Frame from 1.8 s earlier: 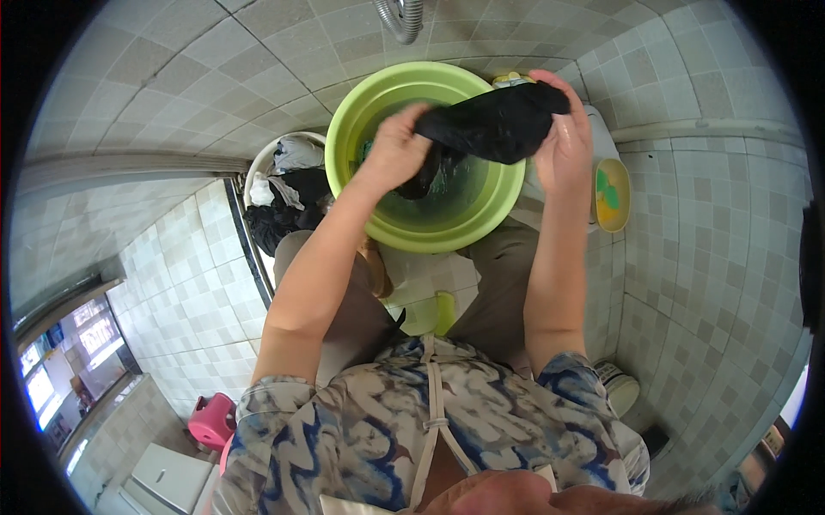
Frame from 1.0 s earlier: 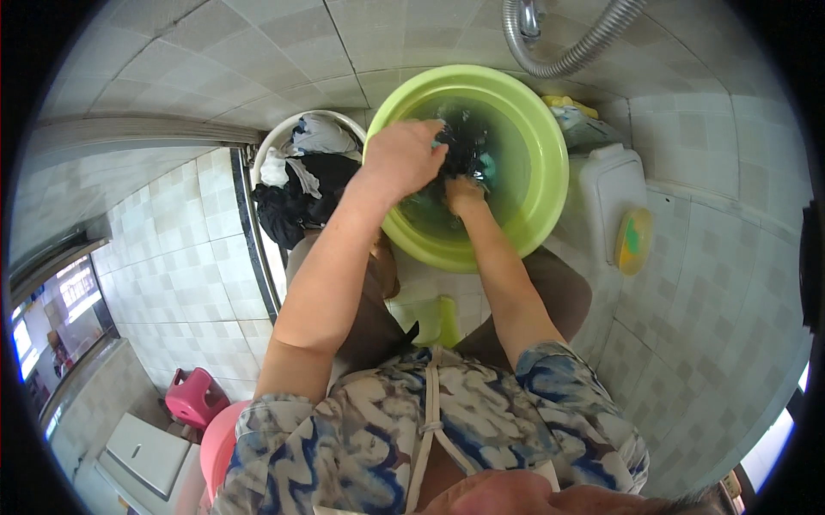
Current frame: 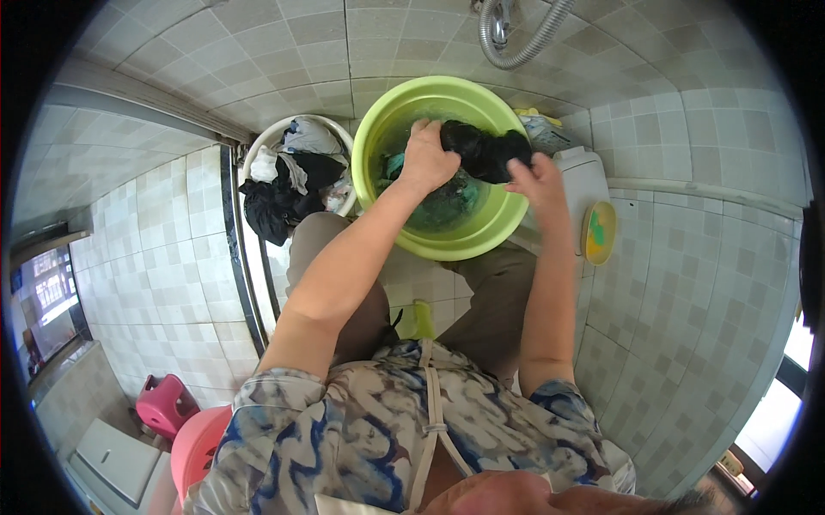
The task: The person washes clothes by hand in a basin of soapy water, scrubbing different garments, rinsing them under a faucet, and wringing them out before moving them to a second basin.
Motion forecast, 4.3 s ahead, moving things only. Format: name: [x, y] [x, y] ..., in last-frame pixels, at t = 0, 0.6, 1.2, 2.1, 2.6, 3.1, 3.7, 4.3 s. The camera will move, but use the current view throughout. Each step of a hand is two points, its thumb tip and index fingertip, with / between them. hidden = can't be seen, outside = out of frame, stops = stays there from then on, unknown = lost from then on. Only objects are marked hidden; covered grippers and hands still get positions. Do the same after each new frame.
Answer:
black garment: [487, 151] [505, 147] [494, 153] [475, 182] [340, 113] [308, 181] stops
left hand: [453, 153]/[452, 126] [456, 123]/[453, 149] [445, 117]/[481, 123] [456, 196]/[452, 162] [337, 141]/[320, 94] [293, 218]/[278, 180] [289, 214]/[274, 176] [283, 223]/[276, 200]
right hand: [510, 166]/[518, 152] [506, 154]/[513, 138] [547, 139]/[503, 119] [469, 154]/[477, 159] [458, 111]/[450, 108] [418, 186]/[416, 156] [457, 182]/[457, 166] [453, 186]/[456, 163]

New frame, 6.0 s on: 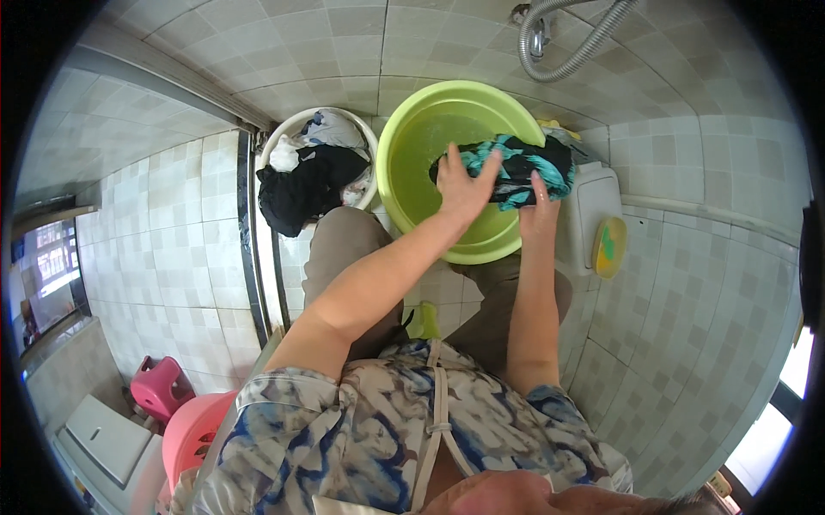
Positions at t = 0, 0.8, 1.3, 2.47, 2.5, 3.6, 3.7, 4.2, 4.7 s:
black and teal patterned garment: [516, 171] [530, 174] [519, 182] [402, 171] [394, 169] [421, 231] [434, 244] [444, 298] [509, 360]
lime green plastic bucket: [462, 171] [462, 171] [462, 171] [468, 167] [463, 162] [485, 250] [490, 261] [495, 296] [519, 334]
left hand: [498, 159]/[454, 150] [514, 147]/[515, 154] [527, 189]/[512, 174] [372, 144]/[380, 145] [366, 148]/[374, 149] [429, 203]/[406, 204] [440, 214]/[416, 214] [463, 269]/[449, 267] [526, 338]/[521, 330]
right hand: [531, 176]/[542, 160] [595, 163]/[559, 137] [509, 145]/[497, 147] [500, 226]/[506, 226] [498, 225]/[504, 225] [484, 319]/[489, 322] [488, 328]/[492, 330] [495, 363]/[500, 359] [508, 380]/[509, 374]

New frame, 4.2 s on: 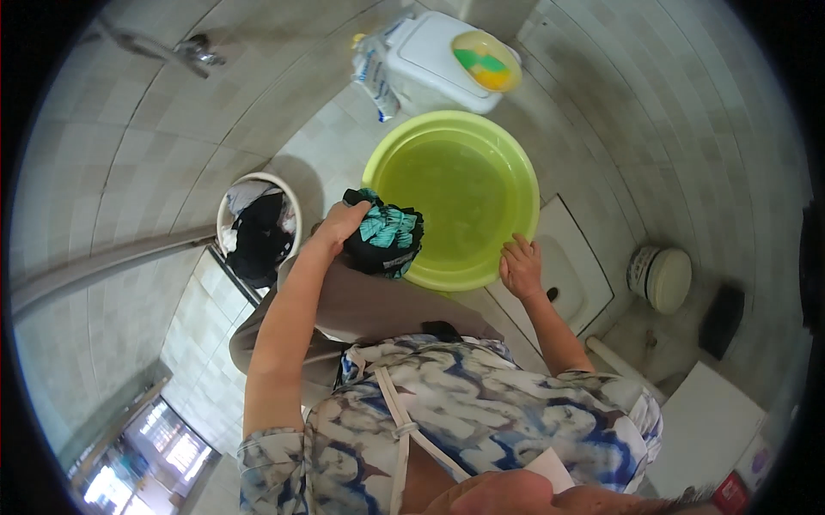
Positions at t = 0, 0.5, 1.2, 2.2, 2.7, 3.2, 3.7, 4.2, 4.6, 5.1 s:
black and teal patterned garment: [384, 237] [461, 238] [459, 250] [423, 178] [431, 176] [436, 182] [428, 181] [444, 184] [464, 192] [464, 183]
lime green plastic bucket: [450, 200] [510, 215] [526, 232] [530, 238] [530, 243] [532, 245] [523, 225] [526, 226] [535, 242] [550, 227]
left hand: [367, 203]/[367, 211] [468, 210]/[467, 208] [478, 233]/[474, 229] [406, 158]/[415, 156] [415, 158]/[423, 156] [420, 162]/[428, 160] [419, 164]/[426, 161] [435, 167]/[448, 163] [457, 170]/[467, 169] [453, 163]/[467, 161]
right hand: [503, 258]/[505, 251] [534, 265]/[533, 259] [485, 172]/[486, 173] [562, 202]/[559, 197] [580, 226]/[576, 219] [582, 249]/[578, 236] [568, 241]/[565, 225] [572, 233]/[564, 231] [578, 261]/[570, 257] [597, 267]/[586, 258]

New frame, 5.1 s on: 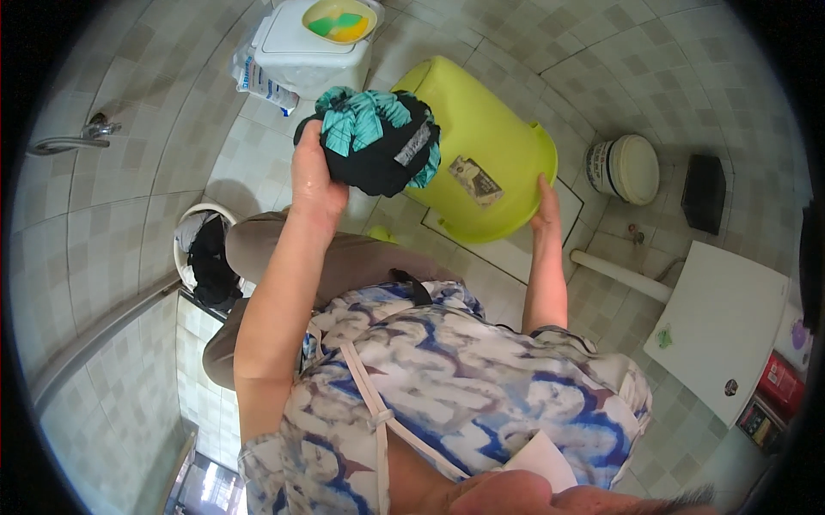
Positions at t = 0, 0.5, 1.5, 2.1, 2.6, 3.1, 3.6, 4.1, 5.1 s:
black garment: [209, 247] [209, 247] [209, 247] [209, 247] [209, 247] [209, 247] [209, 247] [209, 247] [232, 280]
black and teal patterned garment: [374, 140] [352, 120] [282, 122] [266, 135] [286, 149] stops
lime green plastic bucket: [476, 152] [469, 155] [451, 146] [285, 134] [294, 124] [297, 127] [290, 126] stops
black garment: [215, 286] [215, 286] [215, 286] [215, 286] [215, 286] [215, 286] [215, 286] [218, 292] [226, 308]
chrome faucet handle: [95, 129] [95, 129] [95, 129] [95, 129] [95, 129] [95, 129] [161, 28] [174, 16] [193, 23]
left hand: [323, 120]/[338, 112] [298, 122]/[313, 111] [255, 162]/[266, 136] [249, 155]/[248, 146] [210, 171]/[199, 176] [156, 83]/[134, 55] [162, 39]/[150, 15] [164, 22]/[153, 27] [212, 317]/[206, 314]
right hand: [540, 175]/[528, 171] [536, 157]/[525, 155] [492, 212]/[492, 207] [366, 161]/[362, 162] [371, 143]/[350, 128] [360, 155]/[343, 138] [326, 181]/[316, 171] [311, 190]/[306, 181] [314, 179]/[308, 170]

